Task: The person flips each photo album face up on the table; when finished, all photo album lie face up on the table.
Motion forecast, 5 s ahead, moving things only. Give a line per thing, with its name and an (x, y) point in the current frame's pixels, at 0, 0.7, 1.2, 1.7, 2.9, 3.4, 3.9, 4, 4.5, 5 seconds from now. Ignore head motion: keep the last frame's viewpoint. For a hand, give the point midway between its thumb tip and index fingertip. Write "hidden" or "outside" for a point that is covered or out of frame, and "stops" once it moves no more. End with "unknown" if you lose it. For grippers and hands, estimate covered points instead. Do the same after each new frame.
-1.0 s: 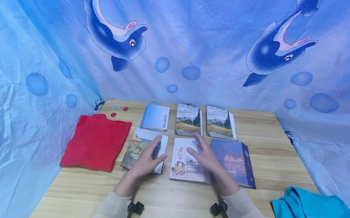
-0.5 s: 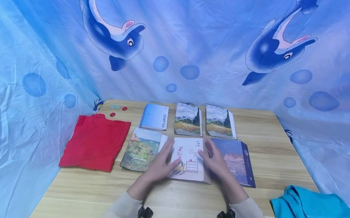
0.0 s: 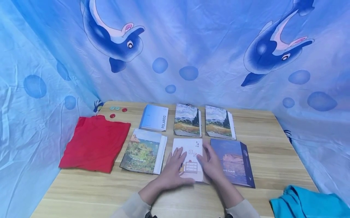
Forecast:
white illustrated photo album with beige spine: (189, 160) (189, 159) (189, 158) (191, 156) (194, 153) (195, 151) (187, 150) (186, 150) (179, 151) (181, 152)
left hand: (187, 166) (186, 168) (183, 166) (184, 167) (188, 164) (188, 162) (181, 159) (180, 159) (171, 159) (169, 159)
right hand: (197, 149) (197, 151) (199, 164) (199, 165) (197, 161) (192, 160) (186, 162) (184, 163) (185, 166) (188, 162)

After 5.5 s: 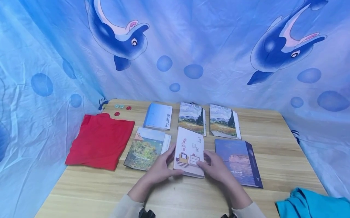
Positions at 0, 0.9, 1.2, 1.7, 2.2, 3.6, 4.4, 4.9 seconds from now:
left hand: (176, 158) (174, 156) (180, 154) (198, 157) (212, 164) (230, 174) (231, 173) (231, 171)
right hand: (197, 158) (202, 156) (207, 154) (220, 152) (234, 153) (248, 156) (251, 153) (251, 150)

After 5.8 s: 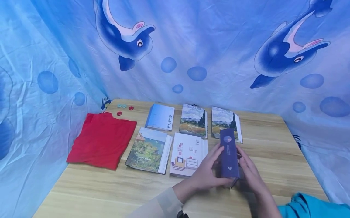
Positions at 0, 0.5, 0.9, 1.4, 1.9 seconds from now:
left hand: (227, 164) (220, 162) (219, 163) stops
right hand: (237, 151) (230, 156) (231, 156) (235, 159) (239, 160)

